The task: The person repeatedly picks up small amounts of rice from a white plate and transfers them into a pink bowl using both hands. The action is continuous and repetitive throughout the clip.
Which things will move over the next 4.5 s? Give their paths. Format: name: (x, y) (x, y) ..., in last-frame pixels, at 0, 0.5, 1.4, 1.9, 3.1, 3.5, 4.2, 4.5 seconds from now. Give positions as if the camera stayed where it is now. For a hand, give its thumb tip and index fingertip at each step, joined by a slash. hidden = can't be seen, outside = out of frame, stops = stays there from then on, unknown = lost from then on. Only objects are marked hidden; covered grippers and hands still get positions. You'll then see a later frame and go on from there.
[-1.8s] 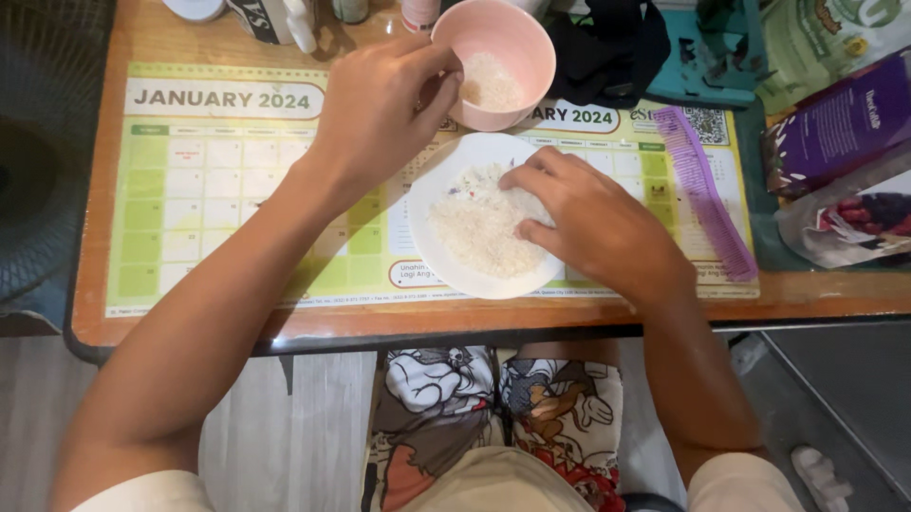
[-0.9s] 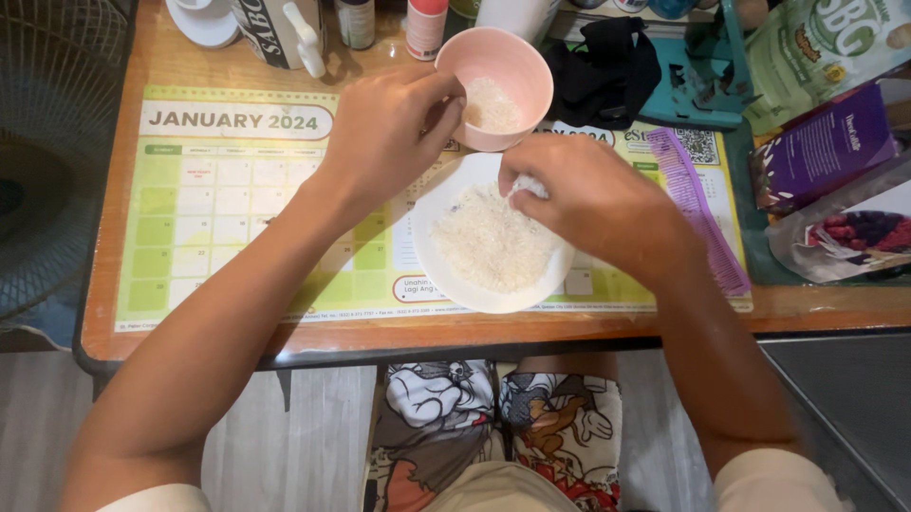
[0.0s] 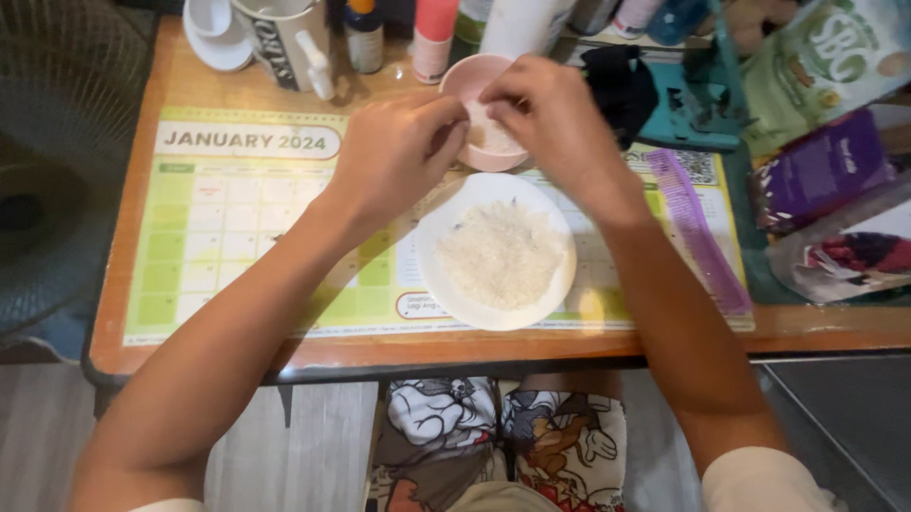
pinch of white rice: hidden hidden hidden hidden hidden (467, 262) (477, 244) (481, 235)
right hand: (489, 110)/(487, 94) (494, 112)/(501, 102) (501, 115)/(501, 99) (501, 108)/(495, 93) (465, 290)/(430, 264) (478, 275)/(467, 262) (483, 245)/(485, 241) (490, 240)/(491, 230)

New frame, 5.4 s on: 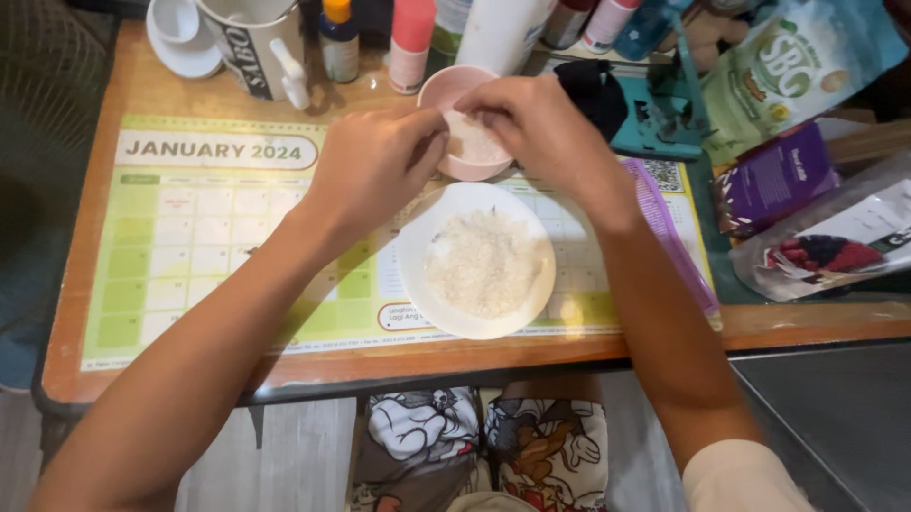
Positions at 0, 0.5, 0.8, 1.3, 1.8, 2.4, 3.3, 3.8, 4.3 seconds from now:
right hand: (477, 118)/(464, 96) (483, 119)/(471, 101) (480, 122)/(480, 104) (482, 118)/(465, 95) (482, 119)/(462, 101) (485, 110)/(471, 95) (486, 115)/(480, 103) (481, 118)/(478, 103) (487, 222)/(470, 202)

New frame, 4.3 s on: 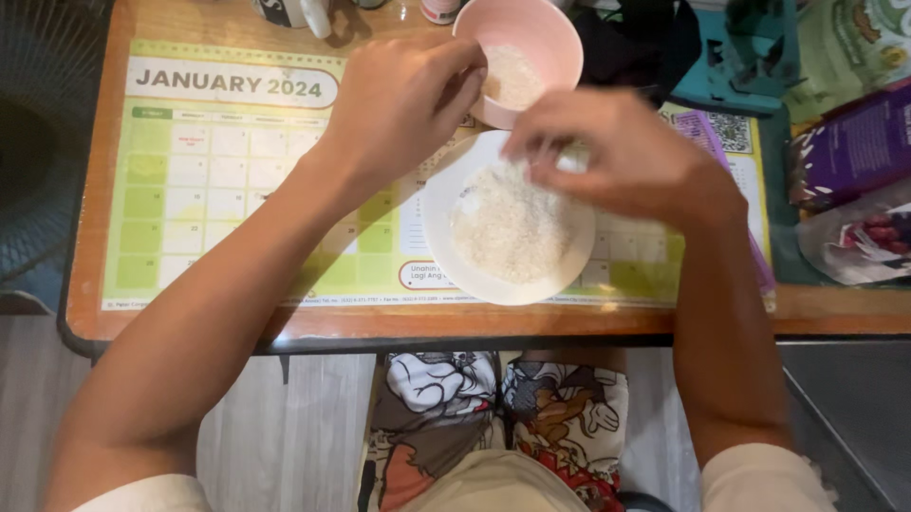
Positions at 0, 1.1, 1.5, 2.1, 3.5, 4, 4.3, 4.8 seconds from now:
pinch of white rice: hidden (515, 190) (518, 125) (507, 55) (519, 58) (517, 52) stops
right hand: (528, 175)/(510, 150) (522, 198)/(517, 185) (530, 131)/(513, 112) (522, 55)/(515, 36) (530, 55)/(514, 36) stops

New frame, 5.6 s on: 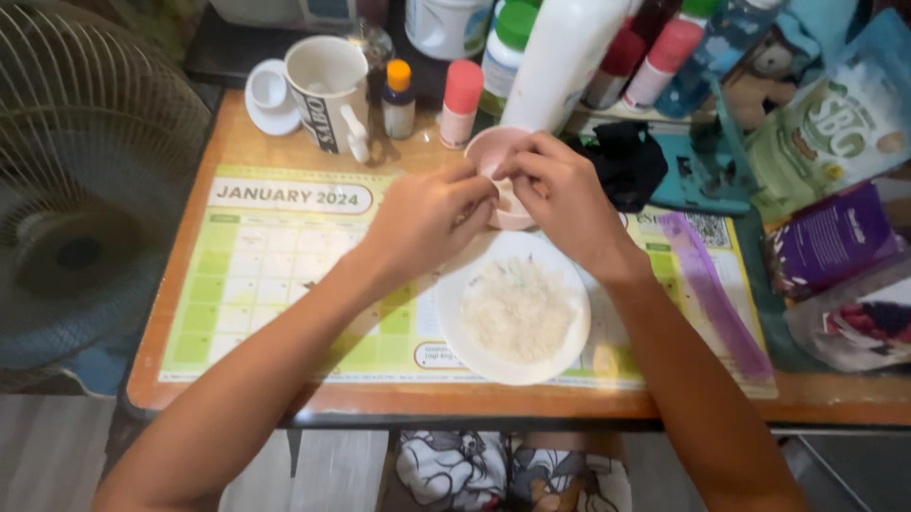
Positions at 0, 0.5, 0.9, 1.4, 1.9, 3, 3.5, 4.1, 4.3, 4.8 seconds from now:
pinch of white rice: hidden hidden hidden hidden (525, 292) (526, 226) (501, 175) (510, 167) stops
right hand: (510, 176)/(501, 169) (508, 176)/(498, 162) (505, 173)/(502, 167) (549, 321)/(521, 260) (538, 308)/(524, 290) (541, 232)/(527, 215) (505, 177)/(503, 167) (518, 170)/(510, 158) (514, 171)/(515, 160) (513, 172)/(520, 157)

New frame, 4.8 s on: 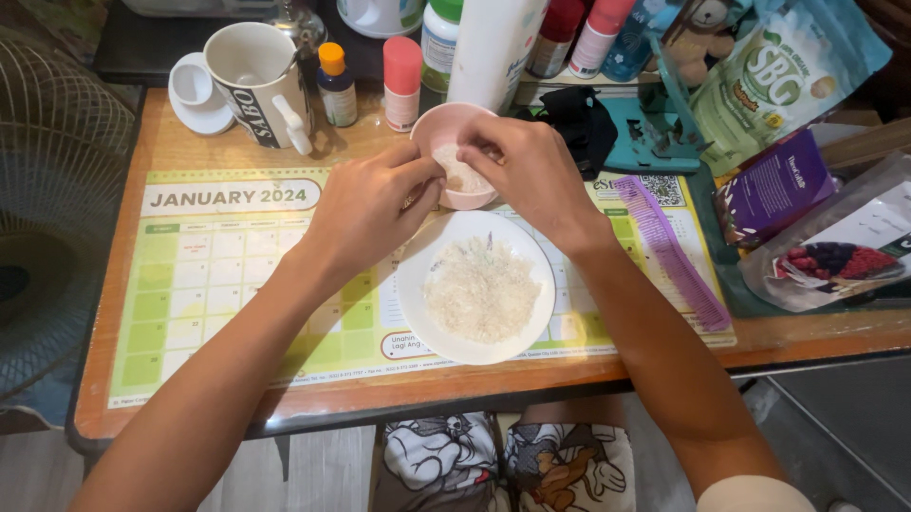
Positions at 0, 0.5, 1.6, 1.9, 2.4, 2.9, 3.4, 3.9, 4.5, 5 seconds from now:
pinch of white rice: hidden hidden hidden hidden hidden hidden hidden (481, 271) (483, 267) (487, 222)
right hand: (463, 153)/(468, 137) (464, 155)/(462, 141) (473, 148)/(460, 138) (473, 147)/(461, 142) (464, 150)/(459, 139) (480, 224)/(475, 208) (505, 297)/(480, 249) (491, 279)/(479, 266) (488, 273)/(489, 264) (496, 227)/(485, 220)

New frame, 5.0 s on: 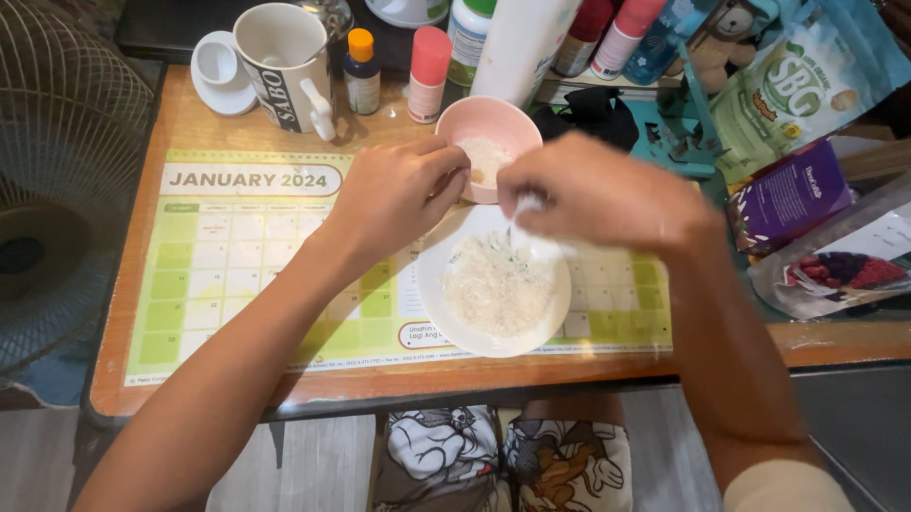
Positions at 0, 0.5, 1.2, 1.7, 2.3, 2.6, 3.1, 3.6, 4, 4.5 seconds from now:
pinch of white rice: (514, 216) (484, 146) (492, 140) (495, 149) (485, 151) (480, 152) (485, 151) (486, 152) hidden hidden
right hand: (524, 222)/(512, 214) (485, 144)/(482, 132) (498, 145)/(497, 130) (503, 148)/(491, 135) (495, 147)/(483, 142) (485, 155)/(485, 144) (489, 155)/(492, 141) (495, 149)/(485, 145) (486, 143)/(489, 133) (491, 274)/(471, 236)

